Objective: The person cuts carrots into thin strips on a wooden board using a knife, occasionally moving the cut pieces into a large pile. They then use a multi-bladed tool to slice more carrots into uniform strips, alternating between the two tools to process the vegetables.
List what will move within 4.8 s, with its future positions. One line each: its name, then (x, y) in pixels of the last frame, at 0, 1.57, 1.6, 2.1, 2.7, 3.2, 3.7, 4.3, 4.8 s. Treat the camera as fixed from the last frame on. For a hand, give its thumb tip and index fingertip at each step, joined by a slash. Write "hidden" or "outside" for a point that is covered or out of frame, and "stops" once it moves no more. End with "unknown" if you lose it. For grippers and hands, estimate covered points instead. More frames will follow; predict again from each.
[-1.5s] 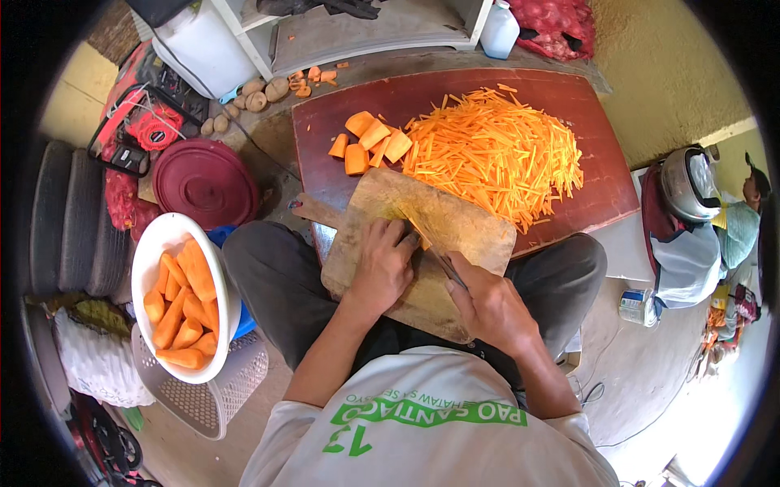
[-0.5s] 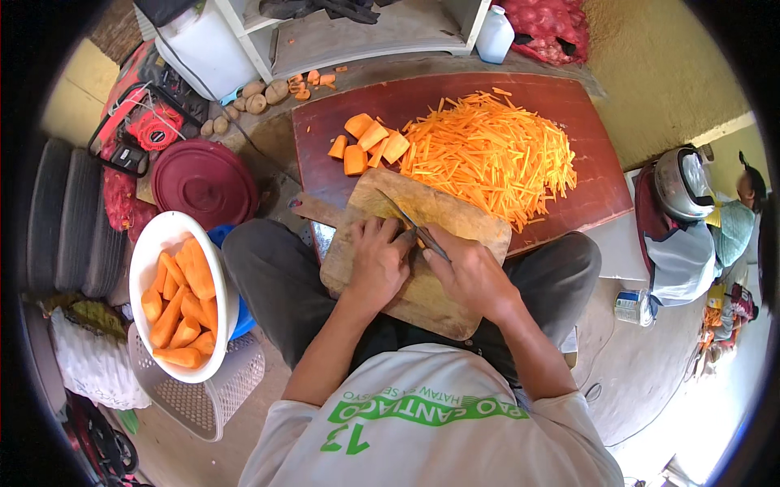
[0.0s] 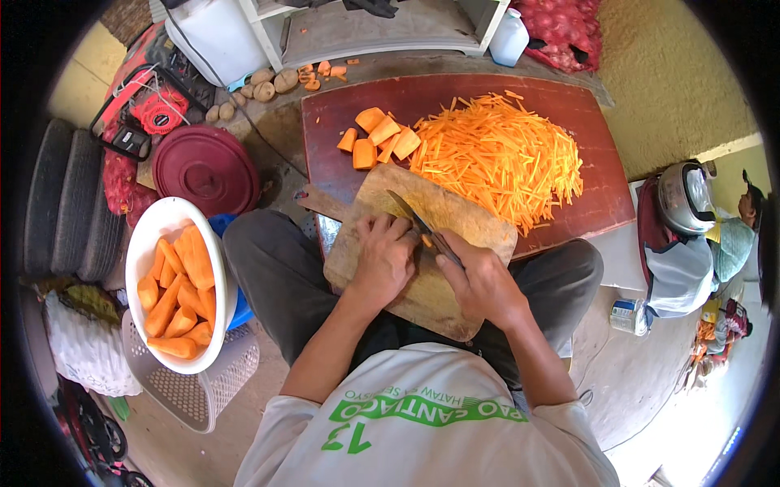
kitchen knife: (420, 224) (454, 205) (455, 199) (476, 164) (469, 185) (454, 195) (454, 198) (466, 183) (460, 201)
carrot piece: hidden hidden hidden hidden hidden hidden hidden (366, 145) (405, 234)
left hand: (407, 257)/(416, 235) (389, 223)/(388, 219) (391, 226)/(391, 221) (438, 179)/(439, 156) (448, 153)/(435, 122) (443, 154)/(430, 127) (430, 144)/(426, 126) (377, 154)/(372, 144) (388, 246)/(402, 236)
right hand: (443, 260)/(439, 238) (469, 241)/(468, 217) (474, 229)/(473, 205) (493, 211)/(495, 190) (481, 226)/(481, 209) (468, 238)/(464, 213) (468, 238)/(469, 223) (486, 219)/(488, 184) (479, 231)/(475, 200)

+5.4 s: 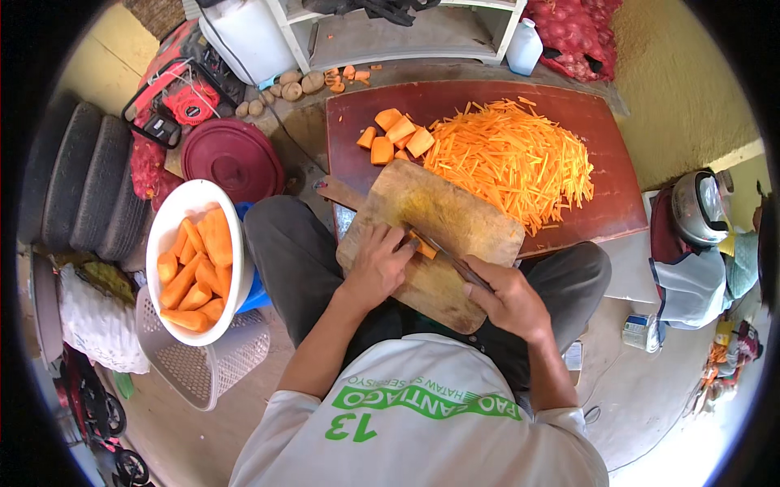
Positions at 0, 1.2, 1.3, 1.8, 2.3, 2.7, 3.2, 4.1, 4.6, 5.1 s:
kitchen knife: (448, 257) (423, 283) (411, 268) (408, 269) (414, 274) (409, 266) (405, 257) (417, 255) (493, 165) (456, 199)
carrot piece: (422, 246) (411, 269) (406, 268) (405, 271) (403, 270) (402, 268) (400, 267) (403, 263) (501, 197) hidden
left hand: (398, 264)/(412, 245) (398, 286)/(403, 269) (396, 288)/(402, 267) (393, 286)/(398, 264) (393, 287)/(399, 267) (390, 281)/(395, 268) (392, 277)/(396, 267) (390, 266)/(391, 259) stops
right hand: (467, 288)/(462, 259) (440, 316)/(442, 286) (435, 307)/(436, 278) (433, 304)/(430, 280) (436, 308)/(432, 286) (432, 300)/(428, 279) (433, 288)/(427, 269) (442, 291)/(440, 268) (508, 198)/(510, 181) (481, 226)/(478, 210)

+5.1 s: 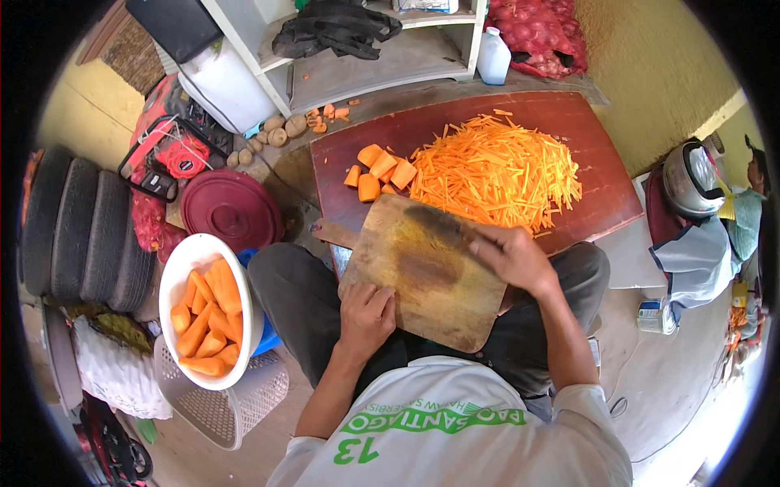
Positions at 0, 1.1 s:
kitchen knife: (444, 226) (460, 226)
left hand: (390, 297)/(391, 291) (430, 179)/(434, 162)

